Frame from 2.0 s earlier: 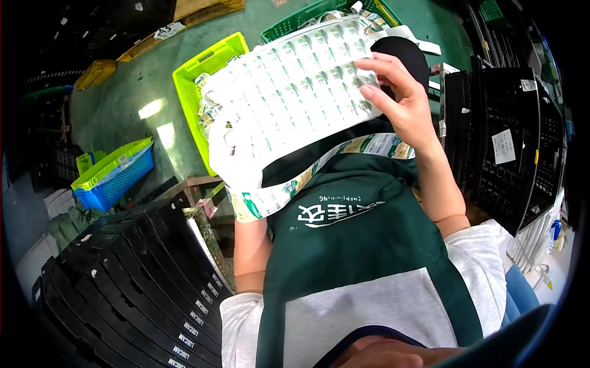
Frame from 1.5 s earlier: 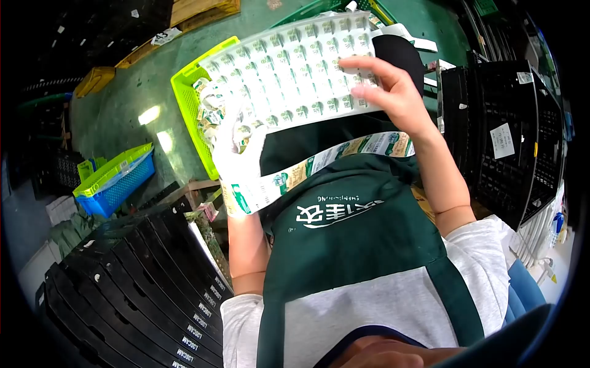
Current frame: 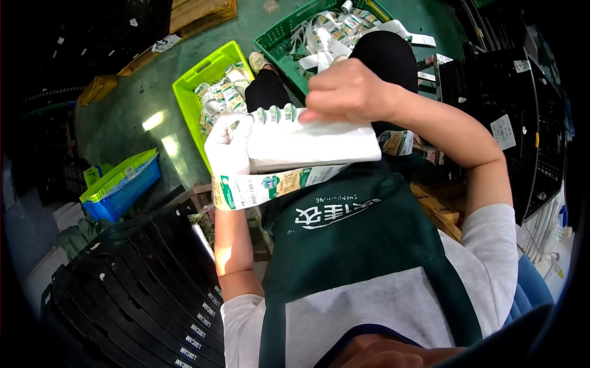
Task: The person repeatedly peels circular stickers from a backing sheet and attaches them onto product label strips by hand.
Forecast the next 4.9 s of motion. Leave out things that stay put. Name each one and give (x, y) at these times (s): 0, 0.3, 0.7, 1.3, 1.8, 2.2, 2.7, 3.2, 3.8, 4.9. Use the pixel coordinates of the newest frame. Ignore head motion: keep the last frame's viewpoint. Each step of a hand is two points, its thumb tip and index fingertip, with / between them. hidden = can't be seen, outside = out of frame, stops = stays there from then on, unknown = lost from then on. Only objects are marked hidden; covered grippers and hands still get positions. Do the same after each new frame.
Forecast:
white backing sheet of round stickers: (312, 141) (293, 131) (298, 145) (281, 134) (323, 264) (318, 285) stops
long strip of product labels: (300, 179) (300, 179) (300, 179) (300, 179) (300, 179) (300, 179) (256, 133) (287, 126) (298, 127) (301, 125)
bunch of round green stickers: (288, 113) (341, 24) (346, 25) (354, 27) (366, 26) (302, 99) (304, 87) (285, 51) hidden hidden
left hand: (246, 120)/(244, 117) (232, 126)/(230, 123) (238, 127)/(236, 124) (217, 134)/(216, 135) (250, 315)/(216, 274) (138, 206)/(140, 144) (204, 101)/(182, 70) (236, 118)/(245, 103) (258, 116)/(258, 103) (268, 115)/(279, 101)
right hand: (307, 114)/(330, 99) (342, 53)/(340, 42) (313, 123)/(295, 100) (370, 76)/(354, 18) (370, 68)/(363, 6) (328, 152)/(296, 86) (325, 121)/(309, 87) (287, 89)/(290, 77) (287, 116)/(296, 108) (292, 106)/(274, 99)

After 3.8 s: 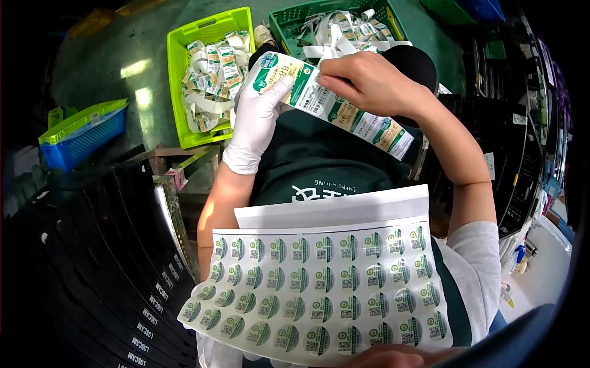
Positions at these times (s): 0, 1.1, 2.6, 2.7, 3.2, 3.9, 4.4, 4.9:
long strip of product labels: (323, 101) (330, 100) (332, 99) (331, 96) (329, 97) (327, 99) (335, 78) (335, 84)
left hand: (288, 76)/(289, 63) (300, 78)/(312, 69) (301, 75)/(310, 66) (298, 74)/(308, 65) (317, 80)/(326, 71) (292, 67)/(301, 56) (307, 77)/(319, 63) (299, 76)/(308, 59)
right hand: (323, 85)/(329, 82) (339, 76)/(326, 61) (328, 67)/(322, 39) (330, 59)/(338, 31) (346, 52)/(337, 37) (343, 74)/(343, 54) (368, 52)/(362, 29) (354, 68)/(335, 45)

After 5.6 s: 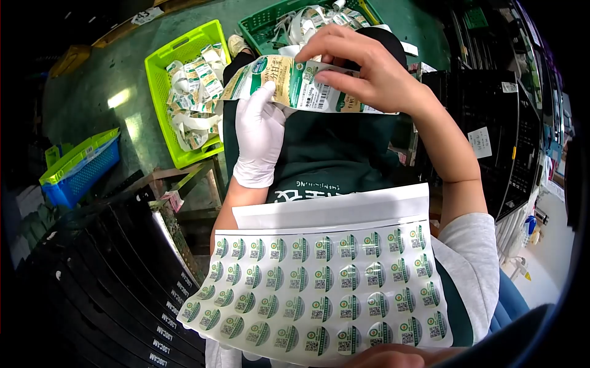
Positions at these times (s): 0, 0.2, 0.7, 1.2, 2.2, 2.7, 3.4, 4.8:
white backing sheet of round stickers: (321, 276) (321, 276) (321, 276) (321, 276) (321, 276) (276, 99) (325, 132) (385, 250)
long strip of product labels: (309, 87) (304, 89) (305, 86) (308, 83) (262, 135) (295, 146) stops
bunch of round green stickers: hidden hidden hidden hidden hidden (220, 87) (266, 84) (369, 7)
left hand: (266, 83)/(276, 65) (260, 83)/(273, 64) (261, 70)/(272, 57) (264, 73)/(272, 56) (121, 119)/(138, 79) (181, 136)/(211, 98) (278, 100)/(279, 97) (321, 268)/(342, 265)
right hand: (322, 75)/(305, 59) (318, 85)/(303, 71) (318, 68)/(317, 64) (310, 54)/(305, 32) (387, 162)/(371, 122) (347, 69)/(337, 62) (289, 90)/(290, 65) (385, 23)/outside

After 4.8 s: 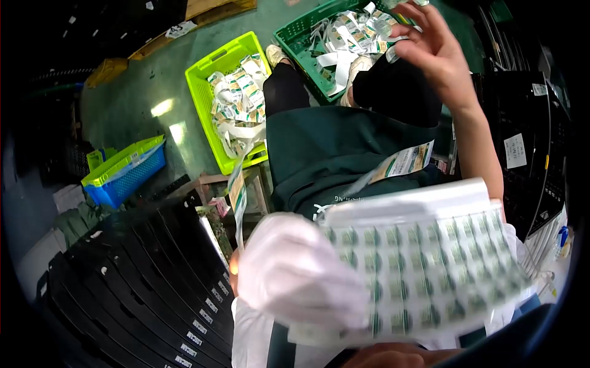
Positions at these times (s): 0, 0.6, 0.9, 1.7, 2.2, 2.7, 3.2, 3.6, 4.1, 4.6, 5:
white backing sheet of round stickers: (410, 262) (424, 266) stops
long strip of product labels: (383, 170) (277, 182) (279, 142) (317, 151) (325, 146) (324, 145) (309, 139) (299, 151) (314, 129) (323, 131) (310, 143)
bunch of round green stickers: (387, 28) (309, 138) (328, 99) (320, 92) (313, 87) (332, 92) (303, 90) hidden hidden hidden hidden
left hand: (336, 279)/(353, 278) (237, 74)/(234, 57) (240, 106)/(223, 68) (301, 134)/(303, 121) (300, 134)/(304, 122) (276, 118)/(277, 104) (277, 116)/(280, 102) (276, 122)/(278, 106) (297, 119)/(305, 102) (294, 112)/(303, 104) (271, 119)/(277, 99)
right hand: (404, 45)/outside (336, 171)/(316, 139) (344, 134)/(334, 104) (312, 124)/(325, 117) (320, 106)/(338, 97) (338, 108)/(341, 96) (306, 92)/(313, 86) (289, 119)/(290, 99) (283, 98)/(285, 88) (311, 97)/(286, 82) (299, 113)/(297, 99)

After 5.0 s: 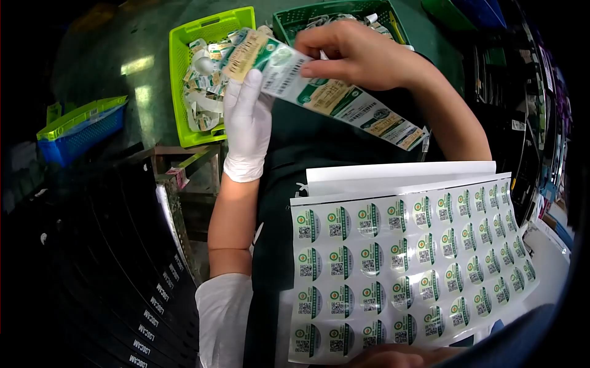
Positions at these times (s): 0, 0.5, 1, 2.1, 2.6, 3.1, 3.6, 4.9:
white backing sheet of round stickers: (404, 260) (404, 260) (404, 260) (404, 260) (404, 260) (404, 260) (404, 260) (393, 265)
long strip of product labels: (323, 94) (331, 87) (332, 85) (332, 80) (304, 81) (377, 39) (252, 155) (313, 144)
left hand: (268, 71)/(278, 54) (290, 72)/(303, 69) (284, 74)/(294, 62) (281, 69)/(293, 55) (217, 43)/(238, 22) (94, 27)/(105, 12) (80, 153)/(81, 137) (166, 191)/(171, 192)
right hand: (303, 70)/(302, 58) (335, 60)/(310, 39) (331, 38)/(323, 19) (331, 55)/(313, 39) (383, 112)/(371, 96) (450, 151)/(445, 130) (413, 184)/(407, 176) (458, 197)/(371, 144)

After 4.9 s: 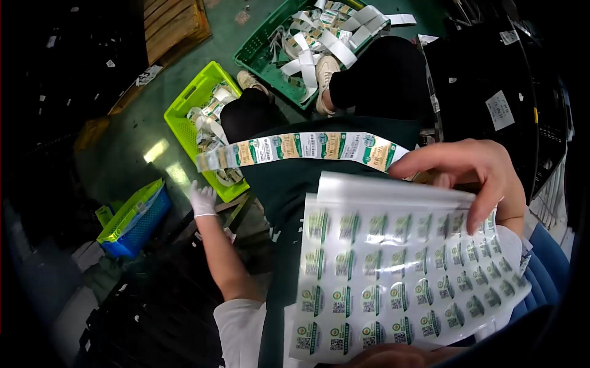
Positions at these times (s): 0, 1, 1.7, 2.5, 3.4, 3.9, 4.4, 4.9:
white backing sheet of round stickers: (404, 267) (261, 121) (268, 113) (289, 164) (289, 154) (295, 155) (349, 278) (354, 276)
bunch of round green stickers: hidden hidden (279, 128) (283, 128) (307, 80) (339, 31) (310, 60) (301, 102)
left hand: (193, 181)/(198, 182) (212, 151)/(191, 136) (236, 161)/(223, 143) (214, 167)/(211, 167) (230, 158)/(226, 155) (230, 219)/(218, 213) (240, 329)/(237, 328) (279, 149)/(291, 145)
right hand: (463, 220)/(389, 160) (329, 105)/(319, 79) (325, 113)/(311, 92) (322, 130)/(340, 131) (324, 106)/(310, 86) (350, 69)/(346, 21) (322, 92)/(315, 48) (297, 98)/(302, 105)

